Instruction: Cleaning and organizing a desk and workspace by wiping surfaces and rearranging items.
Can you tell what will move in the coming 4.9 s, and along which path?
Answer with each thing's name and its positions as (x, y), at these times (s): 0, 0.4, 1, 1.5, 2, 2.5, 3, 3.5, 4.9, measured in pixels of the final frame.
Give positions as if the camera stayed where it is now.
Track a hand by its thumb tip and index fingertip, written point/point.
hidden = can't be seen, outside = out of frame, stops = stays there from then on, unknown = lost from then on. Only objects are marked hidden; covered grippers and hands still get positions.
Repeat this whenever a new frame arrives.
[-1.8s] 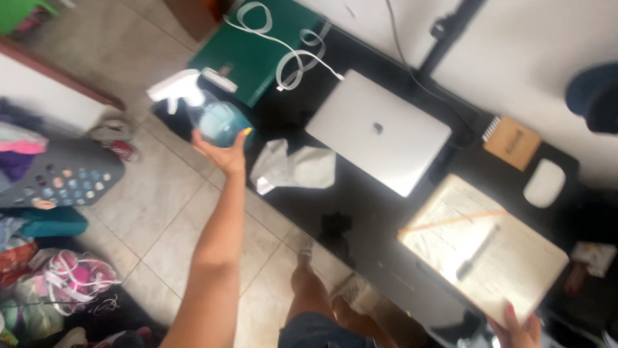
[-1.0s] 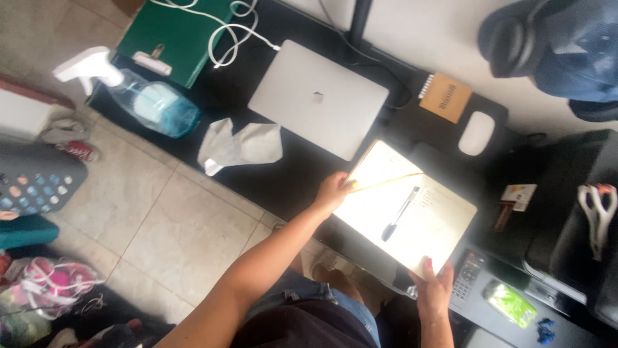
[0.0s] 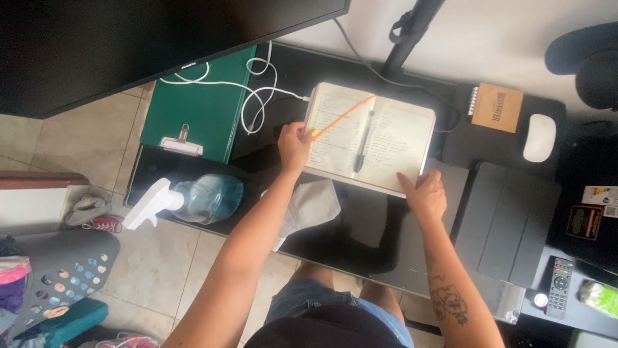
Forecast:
blue spray bottle with white trigger: (196, 200) (196, 200) (196, 200) (219, 200) (461, 329) outside outside outside (43, 336)
gray cleaning cloth: (309, 206) (291, 210) (411, 215) (326, 326) outside outside outside outside (21, 298)
left hand: (312, 134)/(304, 127) (253, 247)/(237, 240) (239, 264)/(215, 247) (223, 211)/(200, 200) outside outside outside outside outside
right hand: (398, 177)/(424, 179) (292, 234)/(289, 206) (416, 245)/(414, 218) (356, 346)/(350, 331) outside outside outside outside outside

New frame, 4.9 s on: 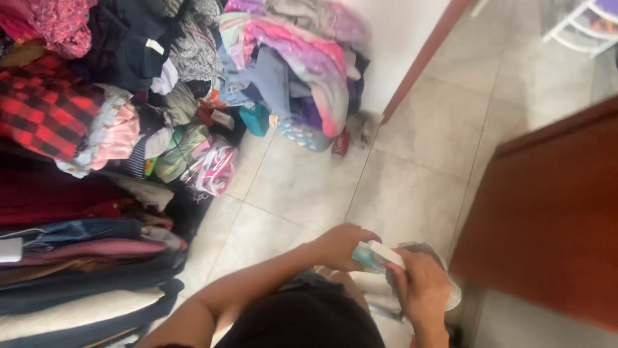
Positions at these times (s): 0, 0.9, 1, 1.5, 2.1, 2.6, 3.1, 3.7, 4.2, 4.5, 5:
blue spray bottle with white trigger: (372, 255) (512, 71) (546, 49) outside outside outside outside outside outside stops
gray cleaning cloth: (430, 271) (578, 78) (612, 55) outside outside outside outside outside outside outside outside
left hand: (366, 266)/(378, 241) (548, 47)/(557, 38) (588, 21)/(597, 15) outside outside outside outside outside outside outside outside
right hand: (388, 260)/(396, 248) (558, 46)/(567, 35) (592, 28)/(600, 19) outside outside outside outside outside outside outside outside

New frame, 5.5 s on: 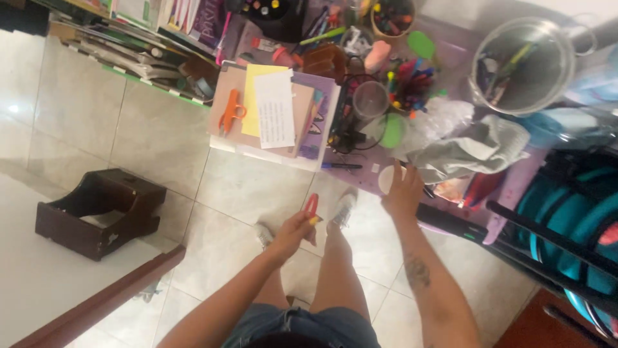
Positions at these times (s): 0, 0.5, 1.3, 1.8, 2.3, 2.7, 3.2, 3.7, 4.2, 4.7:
red headband: (311, 208) (318, 202) (237, 119) (217, 123) (243, 110) (266, 124) (264, 121) (247, 152) (203, 188) outside
white round jar: (391, 180) (330, 218) (246, 157) (186, 134) (216, 123) (232, 141) (225, 130) (208, 166) (175, 212) outside
peach-pink lotion bottle: (377, 56) (377, 56) (360, 46) (255, 103) (239, 84) (246, 99) (244, 93) (222, 126) (172, 171) outside
small bottle with pink cap: hidden hidden hidden hidden hidden hidden (298, 13) (298, 164) (255, 178) outside
left hand: (314, 221)/(320, 222) (329, 216)/(326, 195) (230, 141)/(235, 106) (149, 96)/(188, 91) (172, 88)/(209, 82) (203, 108)/(225, 100) (197, 97)/(222, 96) (173, 138)/(202, 134) (119, 206)/(150, 185) outside
right hand: (378, 194)/(397, 160) (312, 242)/(327, 196) (355, 50)/(361, 36) (246, 87)/(251, 72) (236, 63)/(238, 62) (310, 8)/outside (290, 30)/(305, 6) (286, 169)/(295, 159) (242, 192)/(247, 176) outside

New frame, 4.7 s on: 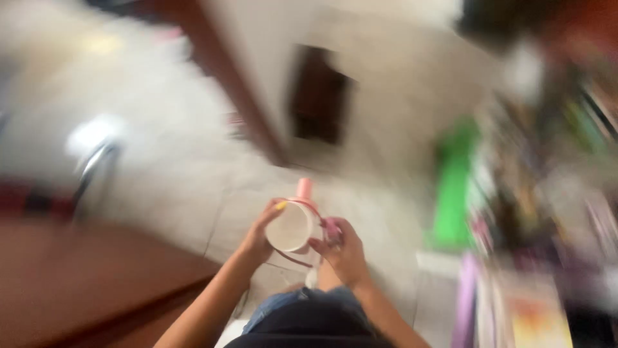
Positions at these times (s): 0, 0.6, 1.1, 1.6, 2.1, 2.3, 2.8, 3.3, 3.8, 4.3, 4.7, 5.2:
red headband: (314, 215) (90, 120) outside outside outside outside outside outside outside hidden hidden hidden
white round jar: (290, 226) (44, 132) outside outside outside outside outside outside outside outside hidden hidden
peach-pink lotion bottle: (304, 192) (45, 115) outside outside outside outside outside outside outside outside hidden hidden
small bottle with pink cap: (332, 231) (88, 107) outside outside outside outside hidden hidden hidden hidden hidden hidden
left hand: (279, 205)/(291, 204) (27, 132)/(59, 123) outside outside outside outside outside outside outside outside outside outside
right hand: (313, 242)/(324, 225) (69, 120)/(72, 107) outside outside outside outside outside outside outside outside outside outside

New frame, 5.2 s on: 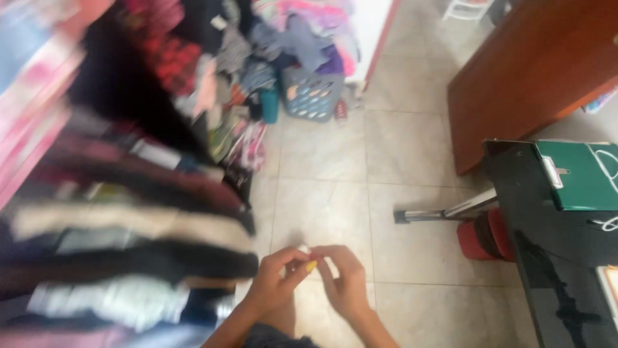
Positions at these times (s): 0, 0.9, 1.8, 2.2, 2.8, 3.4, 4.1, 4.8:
left hand: (311, 264)/(312, 259) outside outside outside outside outside outside outside
right hand: (320, 257)/(318, 248) outside outside outside outside outside outside outside

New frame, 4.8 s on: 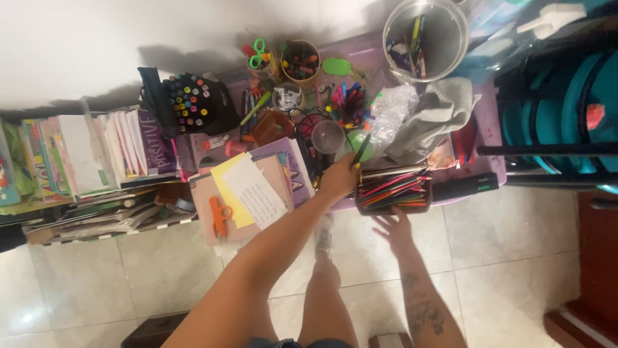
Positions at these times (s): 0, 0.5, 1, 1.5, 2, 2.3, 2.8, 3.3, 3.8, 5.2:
black marker pen: (361, 150) (359, 137) (354, 145) (351, 156) stops
clear plastic bag: (391, 114) (391, 114) (422, 131) (328, 248) (184, 224) (181, 212) (170, 223) (235, 207) (269, 209) (296, 209)
crumpled white paper scraps: (287, 97) (287, 97) (287, 97) (287, 97) (276, 96) (282, 96) (156, 191) (220, 189) (262, 188) (288, 190)
bunch of markers and pens: (410, 50) (410, 50) (410, 50) (410, 50) (410, 50) (410, 50) (410, 50) (410, 50) (399, 66) (405, 56)
left hand: (357, 166)/(353, 154) (356, 164)/(350, 145) (353, 168)/(349, 152) (315, 234)/(326, 221) (174, 231)/(169, 235) (166, 211)/(160, 213) (165, 204)/(172, 174) (228, 198)/(227, 183) (268, 197)/(261, 185) (303, 194)/(295, 185)
right hand: (396, 210)/(389, 206) (387, 169)/(401, 157) (424, 146)/(442, 134) (303, 257)/(304, 249) (268, 100)/(280, 85) (272, 108)/(284, 85) (158, 213)/(155, 196) (408, 62)/(425, 51) (401, 51)/(411, 48) (397, 59)/(412, 49)

